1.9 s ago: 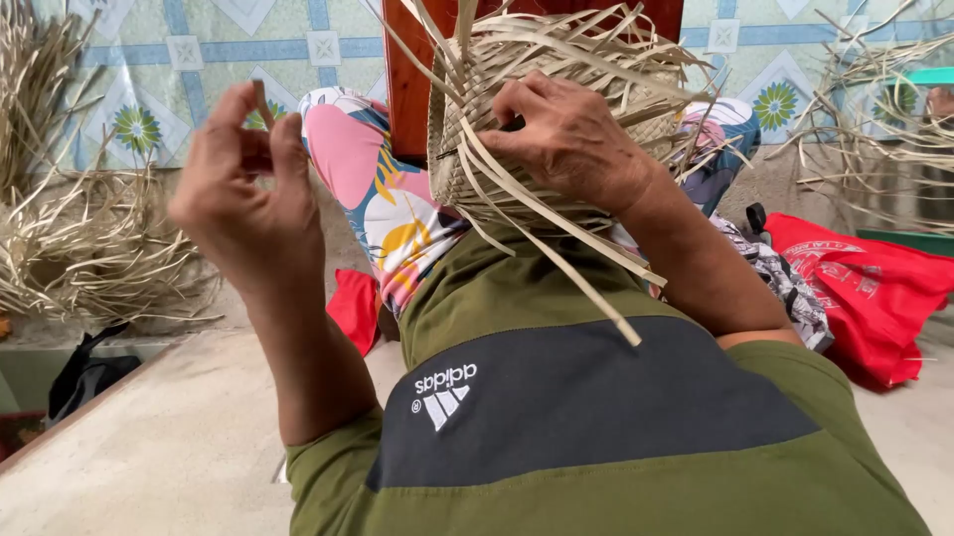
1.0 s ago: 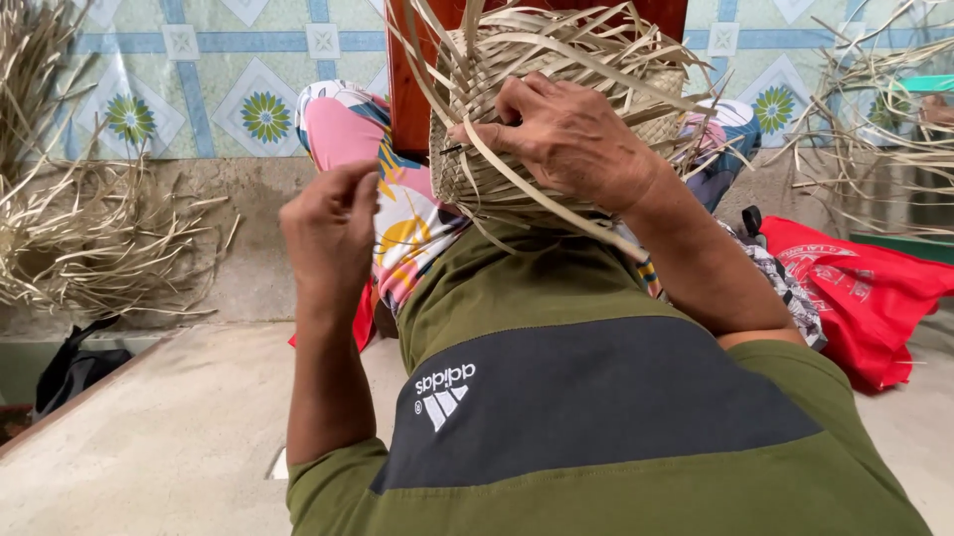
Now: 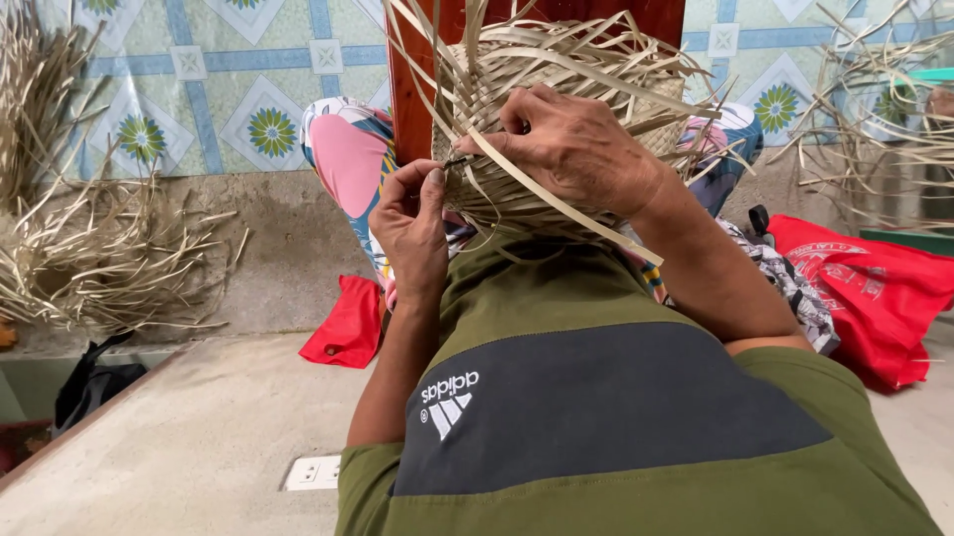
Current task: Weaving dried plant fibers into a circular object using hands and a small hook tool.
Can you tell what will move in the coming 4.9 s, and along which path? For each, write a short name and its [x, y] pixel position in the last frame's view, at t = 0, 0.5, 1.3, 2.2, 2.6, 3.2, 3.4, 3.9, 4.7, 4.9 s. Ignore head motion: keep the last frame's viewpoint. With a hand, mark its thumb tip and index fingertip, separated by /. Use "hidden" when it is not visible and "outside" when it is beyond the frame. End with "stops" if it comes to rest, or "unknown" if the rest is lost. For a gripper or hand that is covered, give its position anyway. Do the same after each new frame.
woven straw basket: [560, 128] [561, 129] [563, 131] [556, 129] [561, 129] [556, 124] [556, 129] [555, 127] [544, 128] [540, 131]
small black-handled hook tool: [462, 159] [465, 155] hidden hidden hidden hidden hidden [685, 45] [528, 143] [544, 132]
left hand: [438, 176]/[437, 169] [436, 176]/[435, 166] [452, 167]/[454, 171] [455, 167]/[460, 168] [450, 166]/[449, 166] [461, 183]/[452, 151] [457, 178]/[454, 152] [460, 178]/[457, 153] [470, 156]/[478, 154] [473, 160]/[483, 153]
right hand: [499, 155]/[462, 139] [501, 149]/[463, 136] [508, 147]/[495, 143] [528, 142]/[494, 145] [559, 110]/[526, 118] [636, 70]/[617, 60] [701, 59]/[687, 56] [734, 66]/[696, 39] [526, 127]/[540, 122] [551, 121]/[552, 116]

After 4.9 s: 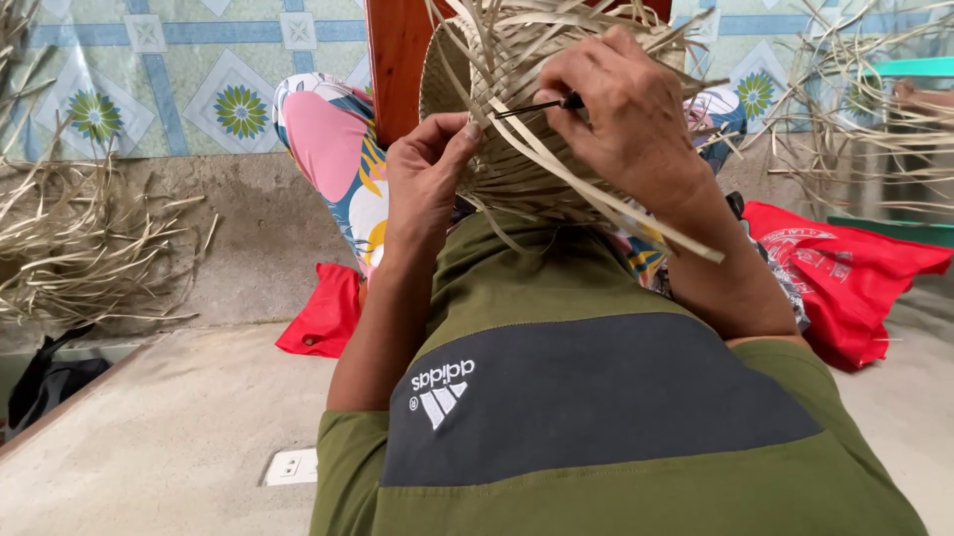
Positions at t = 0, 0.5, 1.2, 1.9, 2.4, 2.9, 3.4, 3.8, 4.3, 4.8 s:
woven straw basket: [543, 104] [555, 106] [558, 103] [563, 104] [558, 101] [547, 106] [536, 113] [538, 124] [546, 102] [538, 94]
small black-handled hook tool: [546, 106] [582, 107] [561, 113] [565, 101] [571, 95] [493, 5] [521, 134] [519, 150] stops
left hand: [471, 134]/[481, 127] [483, 130]/[489, 121] [498, 128]/[504, 120] [496, 130]/[508, 123] [494, 137]/[493, 133] [462, 137]/[459, 117] [432, 69]/[428, 72] [453, 69]/outside outside outside
right hand: [552, 94]/[555, 88] [561, 131]/[551, 106] [569, 126]/[553, 113] [576, 112]/[578, 103] [535, 102]/[539, 74] outside [497, 110]/[505, 70] [514, 119]/[497, 86] [505, 142]/[492, 126] [528, 112]/[526, 135]

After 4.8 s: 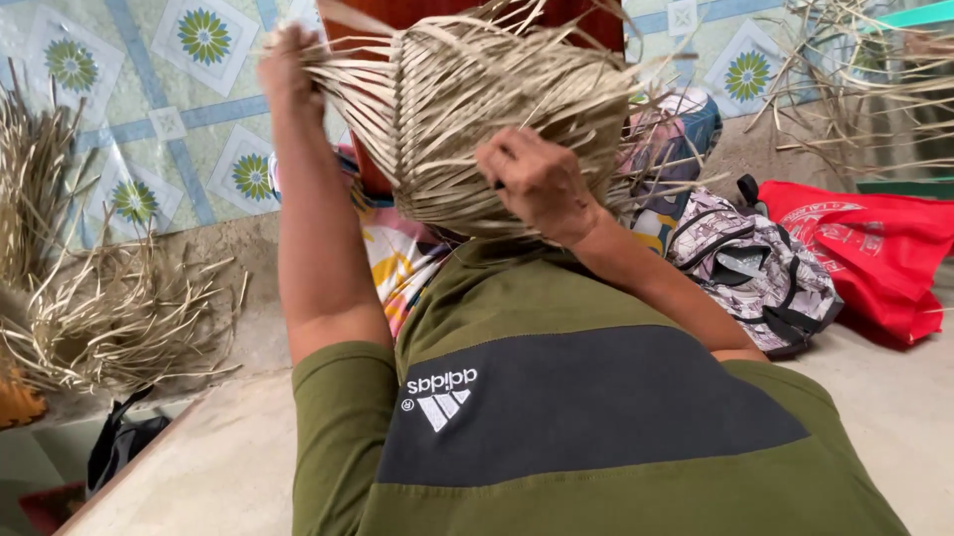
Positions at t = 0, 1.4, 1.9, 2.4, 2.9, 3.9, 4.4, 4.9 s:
woven straw basket: [510, 128] [497, 150] [502, 152] [506, 151] [509, 148] [513, 156] [514, 150] [514, 148]
small black-handled hook tool: [498, 183] [497, 151] [507, 149] [466, 161] [447, 162] [435, 179] stops
left hand: [291, 27]/[297, 29] [397, 183]/[415, 175] [410, 183]/[422, 168] [417, 180]/[431, 169] [417, 186]/[402, 150] [250, 162]/[229, 145] [393, 233]/[403, 217] [404, 213]/[402, 204]
right hand: [497, 150]/[497, 171] [486, 147]/[471, 148] [509, 138]/[483, 145] [483, 155]/[475, 157] [455, 154]/[452, 151] [456, 166]/[454, 168] [460, 162]/[454, 165] [458, 164]/[453, 160]

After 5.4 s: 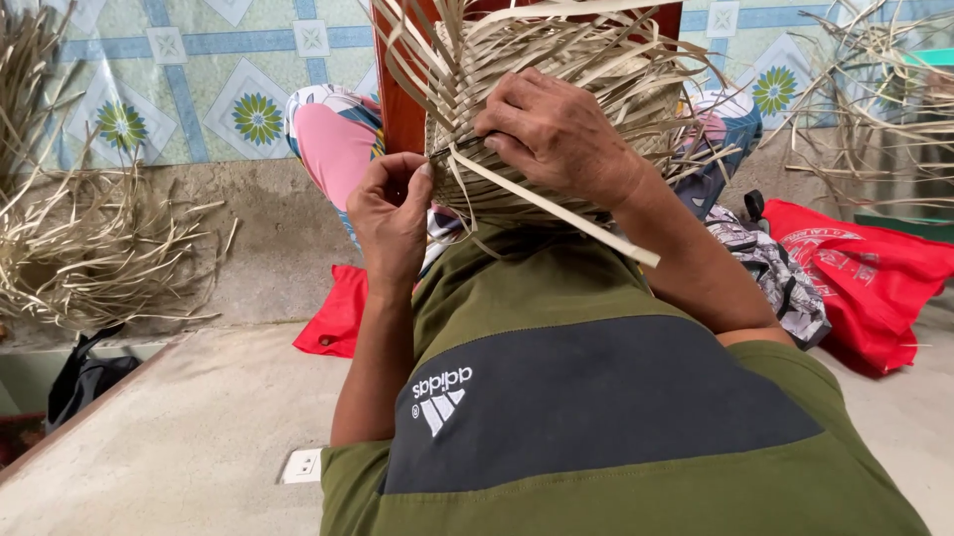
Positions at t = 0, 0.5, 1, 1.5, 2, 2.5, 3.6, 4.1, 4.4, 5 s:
small black-handled hook tool: [465, 143] [479, 138] [526, 119] [524, 124] [537, 118] [568, 95] [664, 14] [666, 13] [774, 47] [570, 119]
left hand: [425, 172]/[424, 165] [448, 153]/[443, 150] [451, 163]/[450, 153] [468, 146]/[459, 143] [469, 157]/[460, 154] [443, 152]/[442, 154] [465, 180]/[467, 167] [475, 172]/[475, 167] [474, 166]/[470, 167] [470, 155]/[481, 160]
right hand: [493, 134]/[487, 129] [502, 136]/[477, 137] [513, 133]/[480, 141] [519, 121]/[488, 136] [534, 121]/[503, 133] [605, 81]/[579, 81] [709, 35]/[684, 21] [710, 34]/[687, 13] [745, 21]/outside [563, 106]/[555, 106]

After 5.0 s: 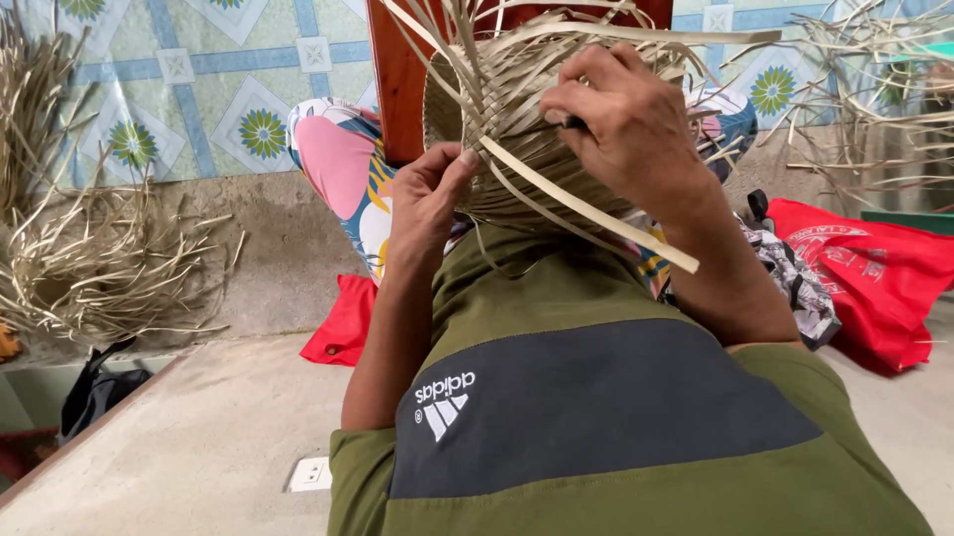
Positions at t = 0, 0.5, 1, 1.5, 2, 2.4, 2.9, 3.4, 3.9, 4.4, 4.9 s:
small black-handled hook tool: [566, 121] [539, 118] [476, 149] [477, 139] [485, 125] [491, 114] [480, 120] [489, 116] [499, 122] [491, 99] [505, 110]
left hand: [469, 159]/[479, 164] [491, 174]/[479, 135] [457, 128]/[467, 160] [448, 151]/[462, 157] [462, 136]/[468, 153] [450, 140]/[465, 140] [453, 149]/[444, 150] [450, 150]/[438, 138] [457, 145]/[437, 137] [468, 160]/[457, 135] [473, 170]/[469, 156]
right hand: [559, 108]/[552, 108] [526, 135]/[537, 125] [502, 142]/[505, 142] [493, 138]/[495, 131] [499, 143]/[501, 134] [508, 120]/[506, 119] [483, 129]/[488, 123] [490, 142]/[491, 139] [495, 153]/[493, 150] [491, 123]/[487, 123] [493, 139]/[475, 128]

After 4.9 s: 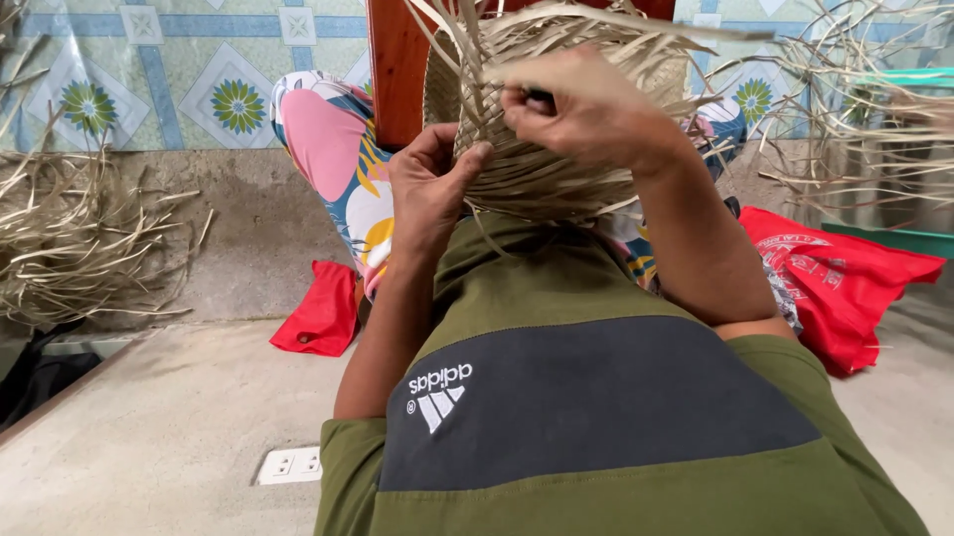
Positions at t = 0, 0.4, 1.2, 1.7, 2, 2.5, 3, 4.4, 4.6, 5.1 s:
small black-handled hook tool: [522, 92] [511, 83] [682, 52] [573, 115] [567, 105] [487, 126] [481, 118] [467, 130] [469, 130] [480, 131]
left hand: [482, 154]/[478, 140] [472, 138]/[470, 141] [447, 108]/[469, 136] [461, 151]/[469, 125] [460, 145]/[466, 130] [457, 134]/[467, 127] [465, 131]/[459, 114] [437, 160]/[435, 152] [441, 157]/[435, 155] [444, 150]/[435, 147]
right hand: [506, 123]/[489, 110] [508, 112]/[505, 111] [669, 41]/[672, 50] [551, 105]/[555, 109] [543, 97]/[552, 95] [512, 106]/[525, 106] [490, 108]/[506, 106] [491, 118]/[506, 115] [490, 119]/[505, 116] [499, 124]/[513, 121]

